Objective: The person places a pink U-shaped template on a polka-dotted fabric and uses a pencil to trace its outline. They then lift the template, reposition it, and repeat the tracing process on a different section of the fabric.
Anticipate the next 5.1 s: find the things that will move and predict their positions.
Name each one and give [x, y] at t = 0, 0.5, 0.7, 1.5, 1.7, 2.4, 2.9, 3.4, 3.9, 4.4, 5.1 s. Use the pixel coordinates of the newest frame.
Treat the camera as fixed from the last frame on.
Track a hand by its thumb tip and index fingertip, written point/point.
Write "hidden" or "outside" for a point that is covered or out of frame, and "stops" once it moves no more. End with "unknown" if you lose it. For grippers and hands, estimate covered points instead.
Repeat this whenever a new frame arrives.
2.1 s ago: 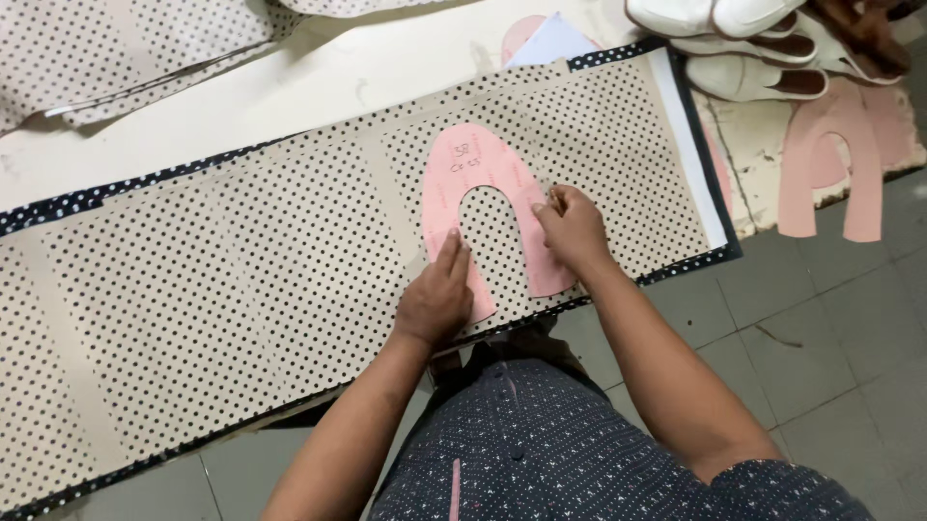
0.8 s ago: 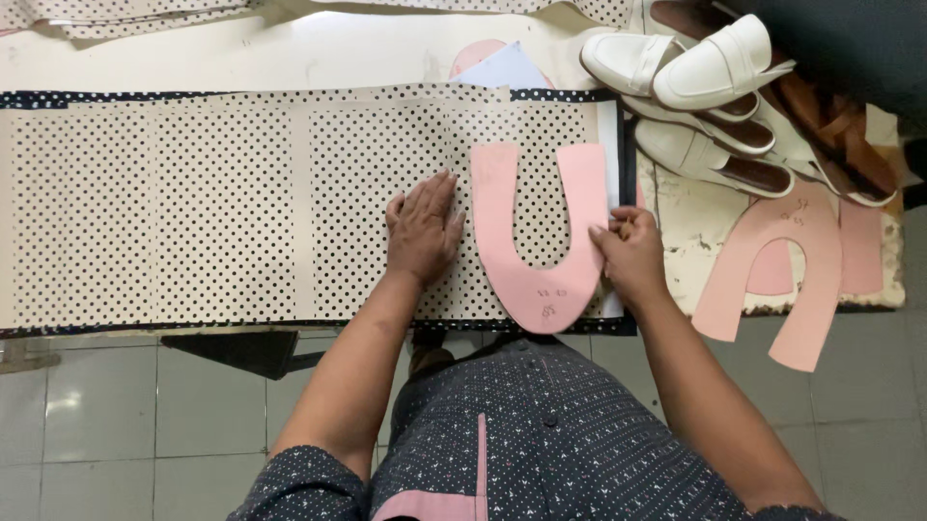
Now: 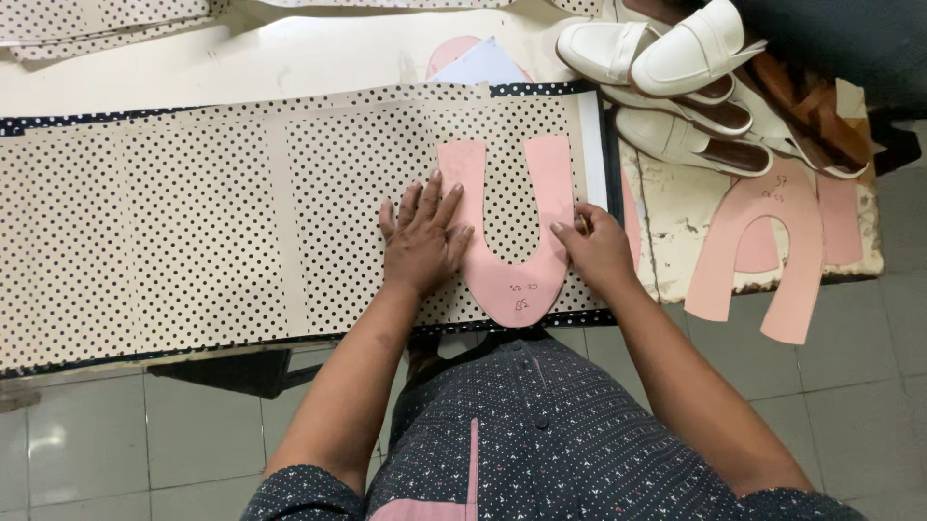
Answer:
pink U-shaped template: [514, 276] [513, 277] [507, 282] [488, 290] [481, 288] [522, 259] [524, 262] [517, 264] [518, 260] [523, 251] [523, 251]
beige polka-dotted fabric sheet: [311, 232] [301, 234] [298, 241] [309, 252] [308, 254] [321, 241] stops
left hand: [466, 226]/[457, 187] [466, 225]/[458, 190] [479, 225]/[460, 183] [470, 233]/[467, 183] [464, 227]/[465, 179] [472, 267]/[448, 224] [477, 273]/[449, 226] [470, 274]/[453, 228] [467, 270]/[446, 222] [424, 250]/[428, 220] [460, 253]/[450, 218]
right hand: [559, 227]/[578, 211] [592, 219]/[603, 214] [566, 237]/[571, 230] [539, 244]/[539, 239] [602, 226]/[613, 218] [558, 218]/[582, 197] [560, 227]/[585, 208] [585, 253]/[594, 228] [563, 254]/[581, 219] [574, 249]/[587, 208] [574, 249]/[585, 203]

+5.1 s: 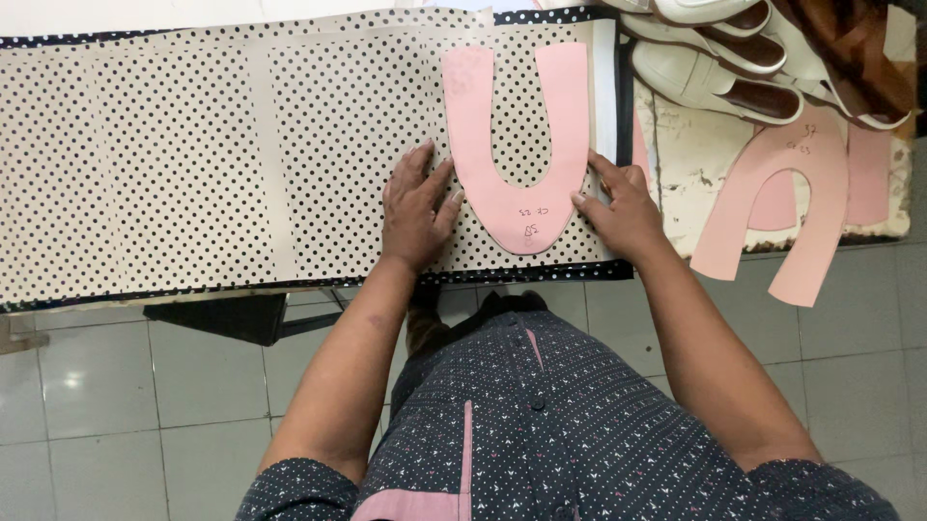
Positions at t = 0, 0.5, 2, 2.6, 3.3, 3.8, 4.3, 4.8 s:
pink U-shaped template: [523, 201] [520, 203] [512, 275] [500, 291] [334, 195] [346, 214] [351, 210] [485, 290]
beige polka-dotted fabric sheet: [311, 159] [311, 159] [269, 197] [291, 185] [259, 206] [236, 214] [234, 212] [273, 193]
left hand: [458, 200]/[449, 163] [465, 206]/[446, 164] [545, 201]/[511, 167] [520, 192]/[483, 164] [377, 226]/[370, 201] [383, 237]/[376, 211] [385, 234]/[374, 206] [498, 178]/[484, 159]
right hand: [576, 201]/[590, 153] [574, 206]/[589, 158] [563, 205]/[574, 184] [549, 184]/[552, 174] [525, 188]/[521, 180] [499, 179]/[500, 174] [493, 160]/[495, 99] [549, 191]/[564, 162]

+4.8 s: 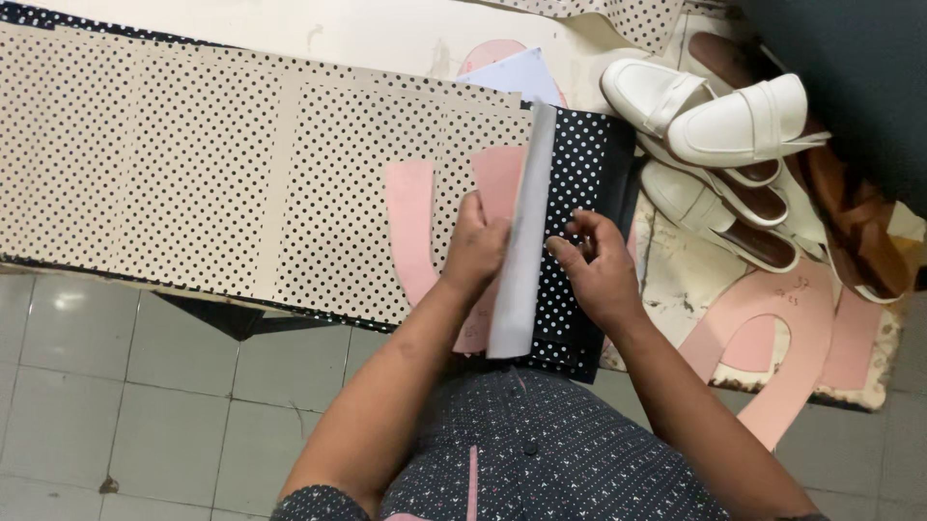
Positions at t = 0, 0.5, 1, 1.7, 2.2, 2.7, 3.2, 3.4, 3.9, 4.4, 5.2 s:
pink U-shaped template: [471, 318] [510, 289] [547, 260] [546, 276] [539, 281] [532, 280] stops
beige polka-dotted fabric sheet: [282, 191] [341, 189] stops
left hand: [508, 215]/[501, 193] [476, 245]/[464, 193] [474, 239]/[472, 194] [489, 268]/[479, 202] [483, 271]/[482, 213] [477, 268]/[477, 208] stops
right hand: [553, 240]/[576, 214] [574, 283]/[597, 270] [605, 230]/[624, 212] [601, 249]/[628, 218] [601, 272]/[619, 236] [595, 279]/[611, 236] stops

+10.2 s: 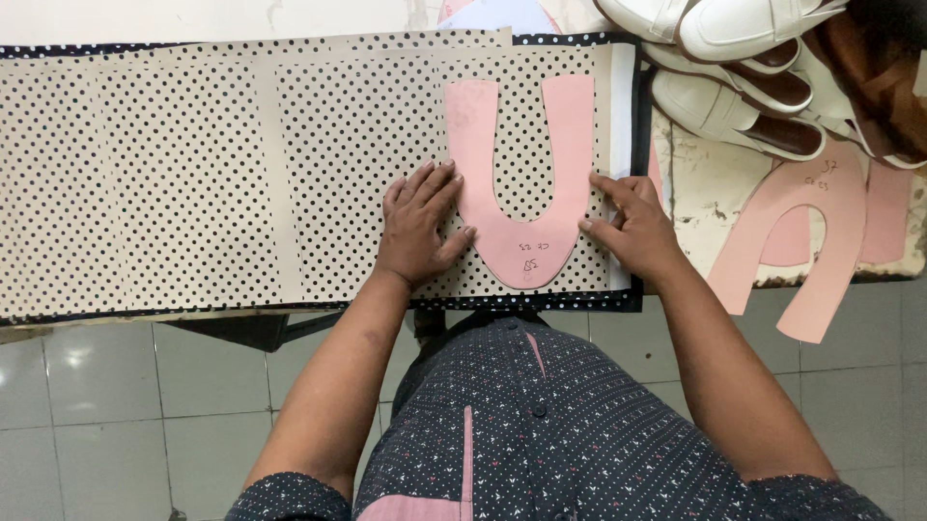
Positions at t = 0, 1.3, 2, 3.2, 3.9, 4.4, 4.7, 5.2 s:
left hand: [470, 232]/[456, 178] [468, 228]/[454, 173] [469, 227]/[455, 173] [475, 230]/[455, 176] [472, 234]/[468, 144] [471, 235]/[477, 147] [466, 225]/[453, 136] [465, 221]/[452, 135]
right hand: [585, 227]/[594, 178] [584, 225]/[594, 176] [584, 224]/[594, 177] [586, 222]/[594, 170] [584, 221]/[593, 172] [565, 225]/[571, 197] [570, 214]/[595, 179] [571, 217]/[590, 175]

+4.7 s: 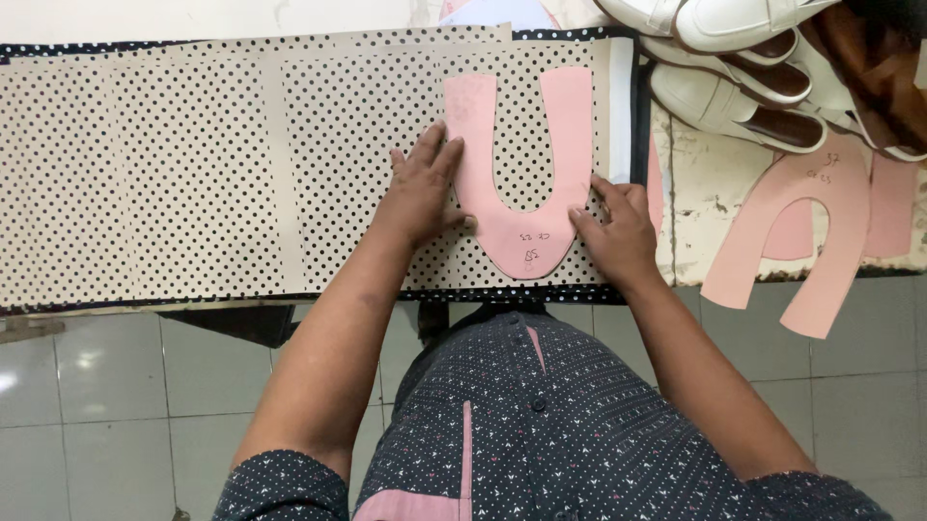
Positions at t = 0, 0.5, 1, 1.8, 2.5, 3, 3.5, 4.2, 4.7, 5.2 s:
small thin pencil: hidden hidden hidden hidden hidden hidden [594, 175] [479, 208] [470, 167] [467, 154]
left hand: [470, 225]/[456, 137] [468, 221]/[456, 137] [472, 219]/[458, 134] [473, 223]/[454, 144] [475, 224]/[477, 158] [478, 225]/[476, 157] [498, 212]/[484, 176] [548, 233]/[547, 196] [541, 226]/[537, 210] [525, 202]/[527, 205]
right hand: [573, 214]/[598, 179] [574, 217]/[593, 176] [575, 215]/[596, 174] [575, 217]/[596, 176] [575, 217]/[596, 176] [575, 217]/[597, 175] [583, 182]/[585, 164] [477, 216]/[478, 214] [468, 177]/[471, 179] [467, 168]/[470, 170]

